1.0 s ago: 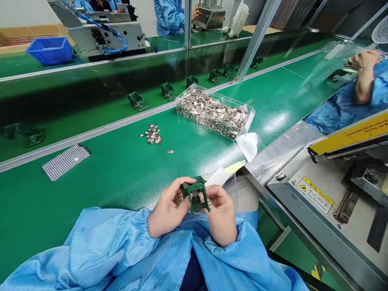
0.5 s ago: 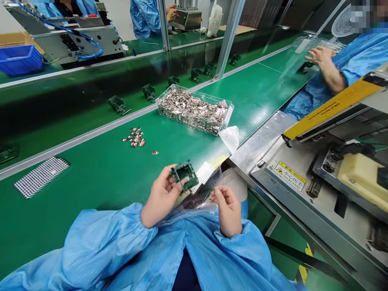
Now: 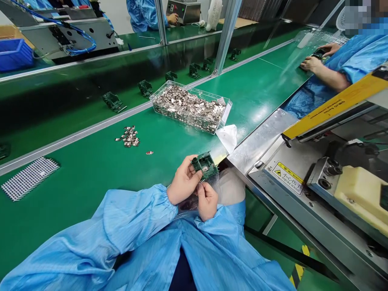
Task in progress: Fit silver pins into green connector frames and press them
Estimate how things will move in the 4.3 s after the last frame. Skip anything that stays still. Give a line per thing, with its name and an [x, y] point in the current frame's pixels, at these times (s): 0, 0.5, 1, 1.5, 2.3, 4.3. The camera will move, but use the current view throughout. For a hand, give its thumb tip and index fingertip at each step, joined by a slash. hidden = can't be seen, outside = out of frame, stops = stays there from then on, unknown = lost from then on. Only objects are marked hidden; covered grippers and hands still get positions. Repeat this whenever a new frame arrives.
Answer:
green connector frame: [205, 167] [203, 170] [204, 176] [206, 179] outside hidden
green connector frame: hidden outside outside outside outside [88, 109]
left hand: [207, 172]/[201, 159] [203, 174]/[200, 161] [203, 178]/[202, 166] [206, 182]/[207, 170] outside [94, 108]/[76, 101]
right hand: [199, 184]/[196, 194] [201, 194]/[202, 200] [206, 177]/[205, 178] [214, 187]/[222, 169] outside unknown

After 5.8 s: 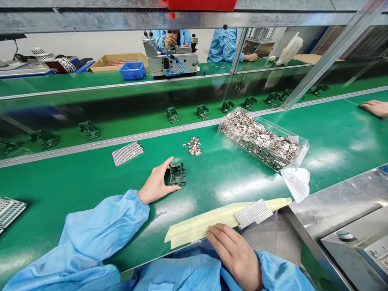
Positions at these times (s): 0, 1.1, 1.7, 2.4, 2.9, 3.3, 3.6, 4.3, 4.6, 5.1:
green connector frame: [176, 174] [231, 214] [230, 213] [229, 216] [239, 222] [233, 208] [242, 212] [271, 207] [274, 208] [277, 216]
left hand: [179, 187]/[172, 159] [229, 221]/[232, 202] [226, 213]/[228, 201] [227, 214]/[227, 204] [239, 222]/[233, 207] [237, 217]/[226, 202] [246, 219]/[236, 201] [269, 213]/[262, 196] [266, 211]/[266, 195] [265, 215]/[269, 202]
right hand: [219, 248]/[205, 235] [237, 215]/[244, 214] [236, 214]/[239, 211] [232, 216]/[247, 230] [240, 244]/[233, 244] outside [290, 267]/[281, 259] [259, 221]/[249, 232] [251, 222]/[242, 230] [255, 227]/[245, 238]

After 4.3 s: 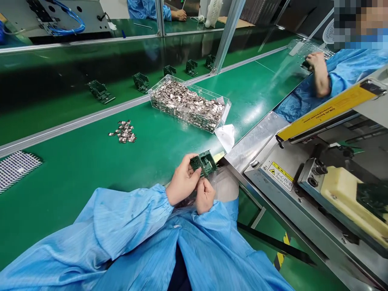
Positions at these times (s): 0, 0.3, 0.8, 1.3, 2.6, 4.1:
green connector frame: [371, 198] [371, 198] [371, 198] [371, 198] [371, 198] [266, 178]
green connector frame: [204, 164] [205, 165] [208, 170] [207, 168] [206, 173] outside
left hand: [204, 170]/[199, 158] [203, 169]/[201, 156] [203, 173]/[204, 161] [202, 172]/[203, 159] [200, 177]/[200, 164] [270, 186]/[270, 167]
right hand: [200, 179]/[197, 190] [195, 183]/[191, 192] [198, 185]/[194, 197] [199, 185]/[195, 197] [207, 173]/[206, 174] outside

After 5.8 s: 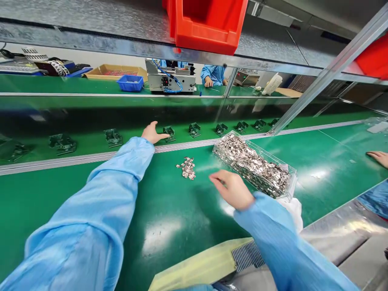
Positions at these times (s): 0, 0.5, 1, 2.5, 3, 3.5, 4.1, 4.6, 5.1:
green connector frame: [113, 137] [117, 136] [164, 203] [214, 247] [235, 274] [279, 256] [271, 248] [272, 255] [281, 272]
left hand: [165, 136]/[155, 123] [126, 140]/[119, 129] [168, 217]/[165, 184] [211, 247]/[210, 230] [229, 268]/[229, 250] [276, 261]/[263, 236] [272, 251]/[257, 231] [268, 258]/[260, 238] [268, 268]/[267, 249]
right hand: [212, 178]/[208, 182] [187, 158]/[189, 161] [198, 219]/[195, 225] [219, 245]/[222, 240] [236, 271]/[246, 277] [264, 276]/[252, 273] [250, 263]/[242, 274] [287, 284]/[280, 275] [275, 265]/[274, 271]

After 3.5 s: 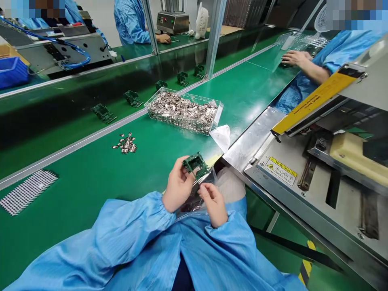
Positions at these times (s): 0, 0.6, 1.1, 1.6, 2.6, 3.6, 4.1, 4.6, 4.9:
green connector frame: hidden hidden [363, 177] [363, 177] outside [258, 177] [248, 176] [84, 119] [91, 120]
green connector frame: [196, 167] [195, 165] [196, 169] [200, 175] outside outside outside hidden hidden
left hand: [199, 170]/[192, 161] [199, 167]/[191, 160] [196, 173]/[193, 163] [197, 179]/[197, 167] outside [256, 189]/[265, 171] [247, 184]/[255, 167] [85, 119]/[69, 113] [53, 126]/[27, 118]
right hand: [201, 185]/[199, 188] [198, 184]/[197, 193] [211, 180]/[206, 178] [200, 174]/[202, 178] outside unknown

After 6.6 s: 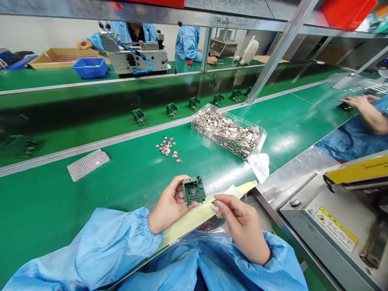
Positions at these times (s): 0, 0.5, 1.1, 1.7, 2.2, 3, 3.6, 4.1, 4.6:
green connector frame: [193, 190] [205, 203] [204, 205] [225, 222] [246, 192] [241, 190] [243, 194] [249, 203] [267, 226]
left hand: [201, 204]/[191, 181] [207, 212]/[206, 191] [202, 204]/[202, 194] [225, 222]/[227, 211] [253, 196]/[241, 183] [247, 195]/[237, 182] [242, 198]/[239, 185] [244, 205]/[245, 192] [261, 228]/[272, 214]
right hand: [219, 203]/[212, 201] [210, 203]/[209, 208] [207, 203]/[209, 206] [234, 224]/[233, 227] [232, 205]/[225, 214] [226, 213]/[222, 222] [258, 210]/[254, 207] [251, 203]/[249, 207] unknown

